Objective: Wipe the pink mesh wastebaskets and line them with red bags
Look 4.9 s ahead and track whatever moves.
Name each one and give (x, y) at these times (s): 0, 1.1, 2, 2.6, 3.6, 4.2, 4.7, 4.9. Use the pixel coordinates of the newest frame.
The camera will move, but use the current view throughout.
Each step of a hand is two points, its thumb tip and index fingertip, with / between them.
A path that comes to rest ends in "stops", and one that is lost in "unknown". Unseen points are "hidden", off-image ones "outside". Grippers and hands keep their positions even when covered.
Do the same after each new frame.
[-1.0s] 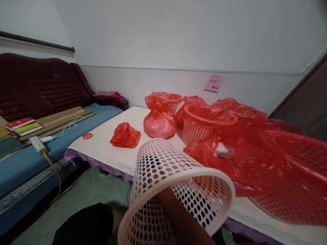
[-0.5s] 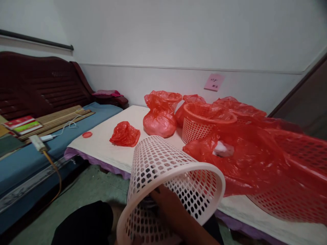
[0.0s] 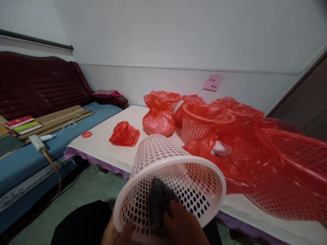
pale pink mesh wastebasket: (166, 185) (168, 164) (174, 170) (171, 171) (170, 169) (162, 166) (158, 164) (155, 163)
grey speckled cleaning cloth: (159, 201) (149, 173) (161, 164) (179, 177) (153, 179) (173, 182) (186, 179) (192, 177)
left hand: (133, 210)/(131, 199) (142, 178)/(147, 181) (141, 180)/(142, 175) (140, 176)/(140, 171) (137, 174)/(137, 169) (131, 174)/(131, 173) (132, 174)/(132, 170) (131, 172)/(132, 167)
right hand: (168, 222)/(165, 219) (156, 190)/(152, 183) (162, 163)/(157, 159) (191, 180)/(185, 179) (159, 197)/(154, 192) (195, 194)/(180, 175) unknown

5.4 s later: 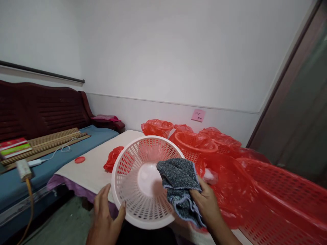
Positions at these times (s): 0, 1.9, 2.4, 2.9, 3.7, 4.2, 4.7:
pale pink mesh wastebasket: (149, 181) (145, 170) hidden hidden (148, 167) (148, 165) (147, 163)
grey speckled cleaning cloth: (181, 187) (164, 157) (152, 153) (158, 169) (169, 170) (165, 163) (142, 172)
left hand: (124, 200)/(115, 185) (139, 144)/(139, 152) unknown
right hand: (188, 184)/(183, 179) (165, 170)/(162, 159) (150, 166)/(146, 161) (158, 178)/(158, 161) (163, 173)/(167, 159) (166, 174)/(164, 164) (140, 189)/(136, 175)

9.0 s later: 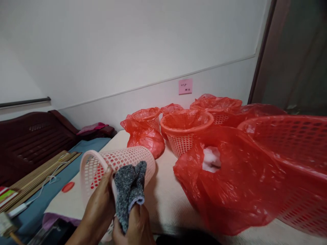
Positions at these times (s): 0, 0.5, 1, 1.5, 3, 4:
grey speckled cleaning cloth: (130, 189) (148, 178) (157, 178) (146, 173) (155, 179) (161, 177)
right hand: (120, 220)/(126, 200) (143, 186)/(145, 165) (157, 173)/(156, 164) (146, 187)/(145, 172) (143, 183)/(152, 165) (163, 171)/(161, 165)

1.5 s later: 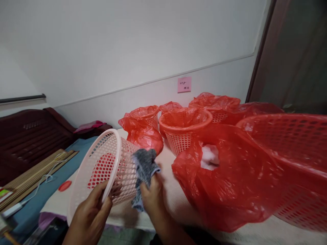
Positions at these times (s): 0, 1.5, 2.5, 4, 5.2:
pale pink mesh wastebasket: (111, 176) (116, 174) (117, 178) (108, 190) (100, 197)
grey speckled cleaning cloth: (145, 171) (153, 177) (159, 175) (158, 181) (139, 189)
left hand: (112, 197)/(114, 180) (147, 191)/(149, 168) (100, 198)/(103, 186) (106, 205)/(109, 191) (123, 179)/(137, 178)
right hand: (145, 185)/(143, 170) (141, 182)/(150, 163) (161, 169)/(159, 163) (162, 177)/(160, 167) (122, 215)/(130, 184)

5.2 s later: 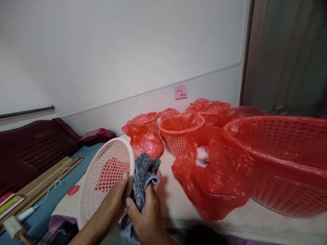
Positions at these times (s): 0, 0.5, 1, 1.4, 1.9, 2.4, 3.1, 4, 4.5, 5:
pale pink mesh wastebasket: (113, 185) (119, 181) (120, 183) (119, 182) (117, 180) (121, 178) (120, 177) (123, 176) (121, 177) (120, 178)
grey speckled cleaning cloth: (143, 181) (152, 178) (146, 167) (158, 177) (147, 174) (151, 178) (155, 183) (157, 174) (156, 164) (150, 169)
left hand: (131, 171)/(141, 173) (145, 189)/(148, 171) (119, 210)/(123, 196) (112, 199)/(114, 189) (124, 191)/(131, 183) (123, 180)/(130, 180) (125, 170)/(129, 174) (151, 211)/(151, 178) unknown
right hand: (131, 201)/(135, 178) (141, 186)/(147, 168) (148, 189)/(141, 171) (158, 178)/(156, 168) (151, 187)/(146, 174) unknown

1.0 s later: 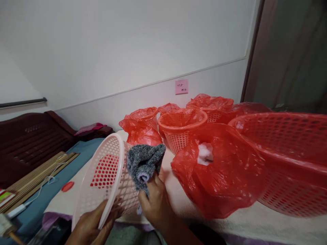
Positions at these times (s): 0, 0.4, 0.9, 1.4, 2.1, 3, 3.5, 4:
pale pink mesh wastebasket: (115, 182) (114, 182) (112, 180) (116, 178) (115, 177) (118, 176) (117, 176) (115, 177)
grey speckled cleaning cloth: (144, 165) (156, 175) (145, 172) (149, 176) (153, 181) (156, 173) (154, 162) (148, 167)
left hand: (114, 213)/(118, 197) (105, 201)/(109, 189) (119, 193)/(128, 183) (118, 181)/(127, 179) (121, 170)/(126, 173) (150, 214)/(149, 177) unknown
right hand: (146, 189)/(139, 170) (156, 176)/(154, 165) (149, 186)/(144, 173) unknown

